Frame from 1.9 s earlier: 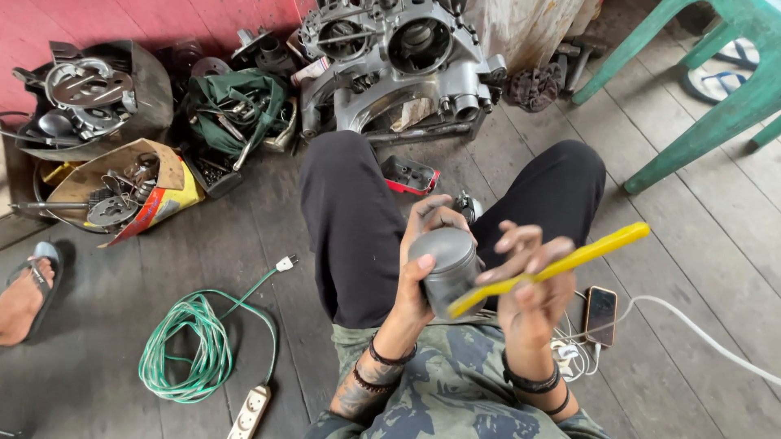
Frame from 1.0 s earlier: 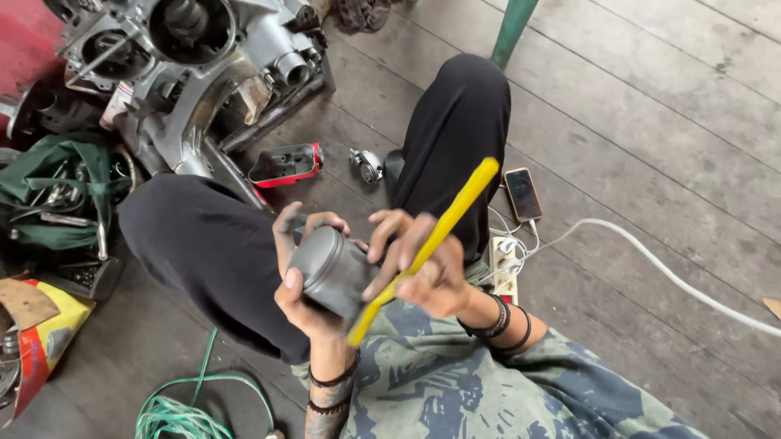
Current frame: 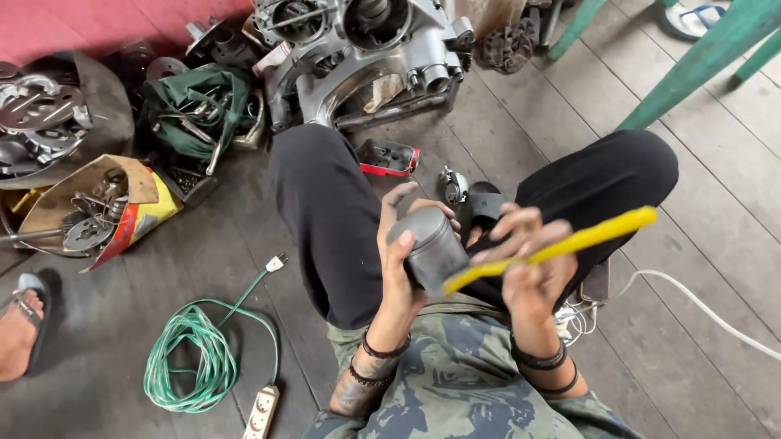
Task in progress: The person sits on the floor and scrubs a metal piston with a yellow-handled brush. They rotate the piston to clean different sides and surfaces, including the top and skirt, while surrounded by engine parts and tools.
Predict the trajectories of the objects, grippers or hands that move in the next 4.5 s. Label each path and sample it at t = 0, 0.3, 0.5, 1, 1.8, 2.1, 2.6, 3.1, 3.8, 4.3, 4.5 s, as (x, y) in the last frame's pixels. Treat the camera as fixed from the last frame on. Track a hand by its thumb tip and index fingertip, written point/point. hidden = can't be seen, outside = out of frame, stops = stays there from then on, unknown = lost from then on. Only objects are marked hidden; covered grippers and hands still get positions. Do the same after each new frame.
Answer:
grey metal piston: (430, 251) (436, 254) (434, 250) (458, 40) (400, 81) (378, 91) (398, 214) (413, 279) (418, 305) stops
yellow-handled brush: (549, 250) (577, 222) (576, 221) outside (469, 15) (467, 67) (473, 208) (502, 298) (503, 294) (502, 285) (493, 297)
left hand: (404, 233)/(415, 187) (413, 235)/(425, 191) (408, 228)/(422, 187) (444, 14)/(464, 19) (382, 64)/(413, 65) (349, 72)/(385, 60) (371, 208)/(393, 146) (387, 259)/(423, 220) (395, 282)/(436, 245) (393, 285)/(429, 245) (390, 284)/(425, 243)
right hand: (519, 270)/(523, 256) (546, 228)/(551, 224) (541, 228)/(542, 227) outside (472, 10)/(479, 10) (473, 74)/(475, 59) (468, 203)/(468, 196) (476, 307)/(499, 311) (489, 292)/(504, 292) (489, 279)/(503, 281) (476, 311)/(497, 314)

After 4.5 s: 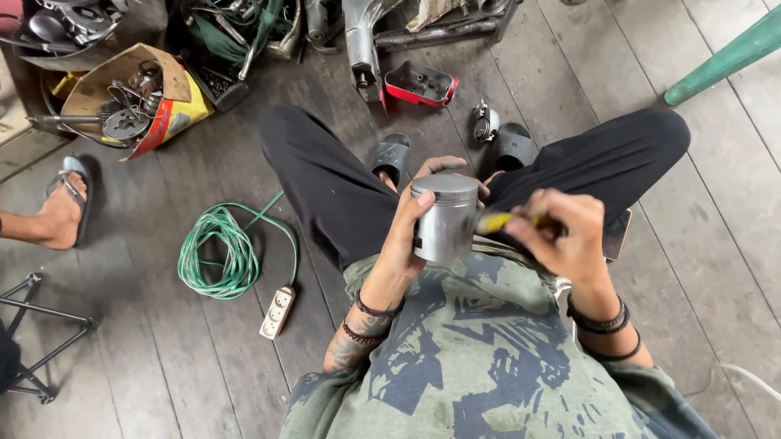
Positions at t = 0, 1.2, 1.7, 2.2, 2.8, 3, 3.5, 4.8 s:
grey metal piston: (444, 217) (447, 208) (420, 206) (409, 215) (419, 207) (428, 207) (441, 192) (435, 196)
yellow-handled brush: (519, 222) (538, 200) (503, 222) (503, 209) (509, 215) (517, 182) (532, 210) (526, 213)
left hand: (429, 192)/(464, 163) (442, 188)/(460, 154) (397, 181)/(428, 146) (388, 184)/(413, 150) (408, 178)/(426, 151) (413, 178)/(434, 144) (445, 178)/(450, 127) (422, 183)/(434, 139)
right hand: (501, 232)/(519, 238) (500, 204)/(516, 209) (462, 237)/(478, 237) (469, 230)/(474, 218) (472, 234)/(485, 224) (494, 186)/(513, 186) (487, 217)/(510, 216) (492, 209)/(509, 223)

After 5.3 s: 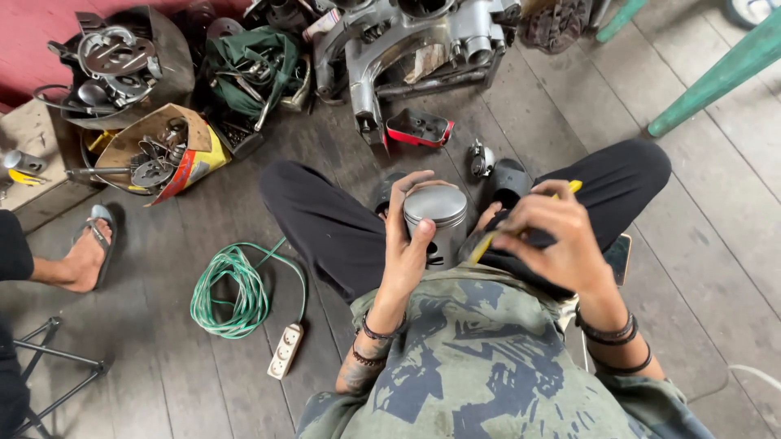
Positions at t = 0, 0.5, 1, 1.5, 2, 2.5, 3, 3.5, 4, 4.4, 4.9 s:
yellow-handled brush: (522, 223) (517, 225) (513, 228) (511, 230) (519, 219) (524, 213) (529, 206) (526, 208) (515, 226) (519, 218) (529, 203)
left hand: (429, 218)/(430, 173) (419, 221)/(421, 172) (420, 221)/(418, 174) (419, 224)/(423, 179) (422, 226)/(419, 177) (419, 225)/(421, 177) (416, 224)/(422, 179) (415, 230)/(421, 181) (420, 230)/(422, 181) stops
right hand: (491, 240)/(509, 238) (476, 251)/(497, 243) (469, 249)/(492, 248) (468, 257)/(492, 249) (472, 245)/(496, 236) (481, 234)/(507, 225) (487, 226)/(513, 217) (488, 229)/(512, 220) (472, 251)/(499, 243) (476, 242)/(501, 232) (487, 220)/(511, 213)

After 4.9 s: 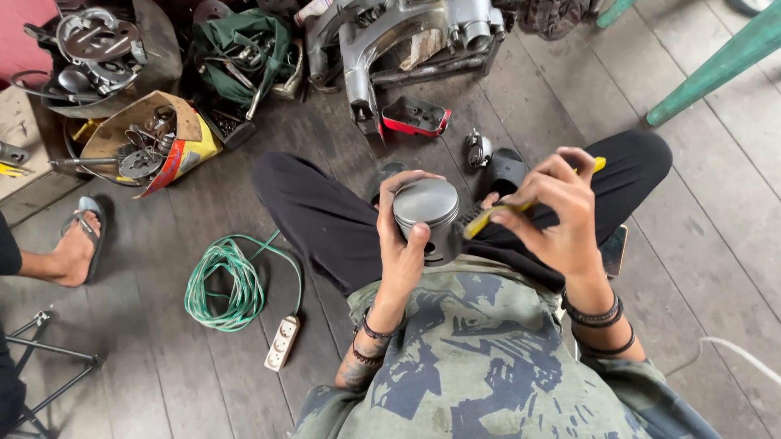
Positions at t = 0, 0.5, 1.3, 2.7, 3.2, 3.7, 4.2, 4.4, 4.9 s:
yellow-handled brush: (531, 198) (523, 212) (514, 221) (520, 203) (513, 214) (517, 211) (516, 209) (527, 203) (537, 190)
left hand: (422, 226)/(421, 174) (426, 225)/(423, 175) (425, 222)/(431, 176) (419, 222)/(440, 183) (424, 211)/(427, 177) (438, 215)/(434, 179) (438, 213)/(435, 179) (439, 211)/(438, 177) (437, 214)/(441, 182)
right hand: (488, 215)/(513, 207) (472, 237)/(497, 227) (474, 248)/(495, 236) (493, 221)/(509, 211) (473, 246)/(492, 232) (469, 247)/(489, 235) (465, 244)/(487, 234) (471, 233)/(493, 224) (489, 212)/(513, 201)

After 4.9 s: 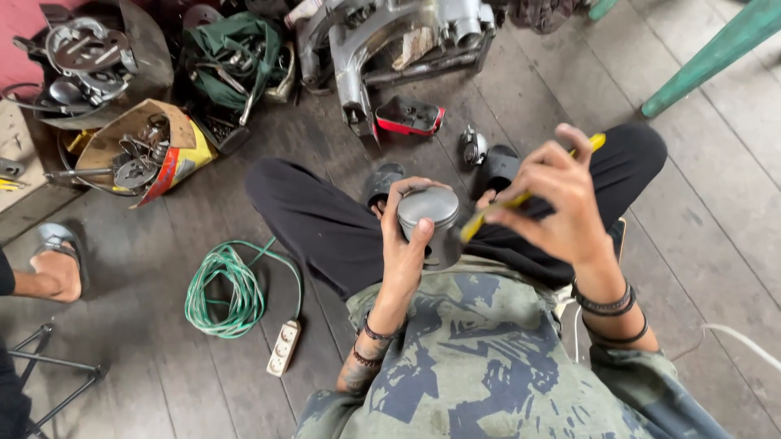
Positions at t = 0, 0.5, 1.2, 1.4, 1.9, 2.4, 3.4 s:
yellow-handled brush: (530, 189) (517, 205) (517, 202) (512, 205) (497, 222) (510, 203) (499, 202)
left hand: (429, 217)/(433, 184) (433, 217)/(435, 183) (431, 213)/(429, 185) (430, 216)/(432, 185) (425, 216)/(429, 187) (413, 206)/(437, 185) (404, 193)/(428, 180)
right hand: (482, 213)/(506, 201) (468, 236)/(489, 224) (468, 231)/(492, 217) (473, 234)/(492, 220) (472, 251)/(482, 236) (485, 222)/(497, 209) (462, 227)/(482, 219)

